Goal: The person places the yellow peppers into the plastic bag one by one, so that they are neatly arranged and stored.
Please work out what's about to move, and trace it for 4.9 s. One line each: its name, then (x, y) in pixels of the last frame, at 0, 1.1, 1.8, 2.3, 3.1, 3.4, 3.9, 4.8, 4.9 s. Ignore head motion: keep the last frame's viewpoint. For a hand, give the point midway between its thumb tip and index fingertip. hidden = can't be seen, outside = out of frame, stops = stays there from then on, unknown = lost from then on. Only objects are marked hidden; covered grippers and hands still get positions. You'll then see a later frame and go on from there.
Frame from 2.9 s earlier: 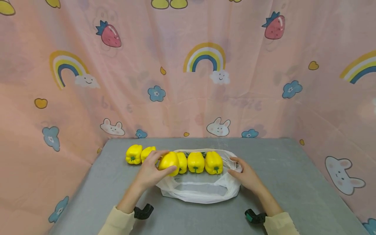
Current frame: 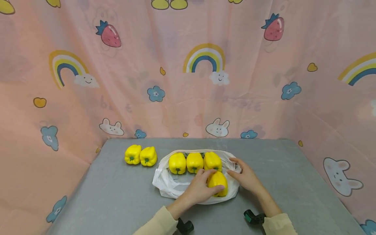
left hand: (225, 177) (196, 165) (169, 156) (152, 150) (136, 147) (136, 147) (138, 148) stops

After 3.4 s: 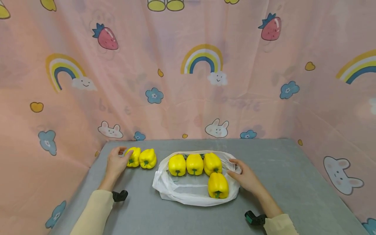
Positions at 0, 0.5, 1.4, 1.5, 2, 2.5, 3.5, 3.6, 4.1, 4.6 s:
yellow bell pepper: (133, 157) (132, 158) (130, 160) (130, 159) (127, 157) (131, 154) (152, 156) (154, 156) (163, 161) (175, 169)
left hand: (135, 149) (137, 151) (137, 153) (137, 153) (134, 151) (137, 148) (159, 150) (160, 151) (170, 157) (182, 164)

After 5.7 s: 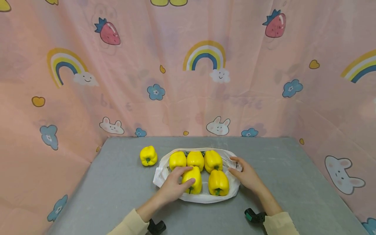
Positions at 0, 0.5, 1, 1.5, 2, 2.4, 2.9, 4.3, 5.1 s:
yellow bell pepper: (192, 180) (195, 183) (199, 183) stops
left hand: (200, 172) (204, 175) (207, 175) (205, 174) (195, 169) (181, 162) (167, 154) (152, 148) (154, 150)

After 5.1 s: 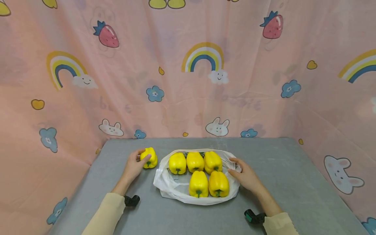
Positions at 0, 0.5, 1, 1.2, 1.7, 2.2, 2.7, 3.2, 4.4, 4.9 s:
yellow bell pepper: (149, 158) (150, 158) (149, 157) (148, 157) (149, 154) (152, 152) (160, 155) (169, 161) (179, 179) (179, 181)
left hand: (154, 152) (155, 153) (154, 152) (154, 151) (155, 149) (159, 149) (167, 151) (176, 156) (186, 173) (186, 175)

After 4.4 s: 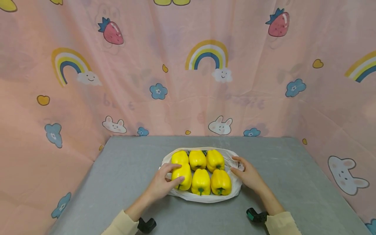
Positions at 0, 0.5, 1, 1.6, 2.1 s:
left hand: (188, 171) (189, 173) (188, 172) (186, 170) (177, 164)

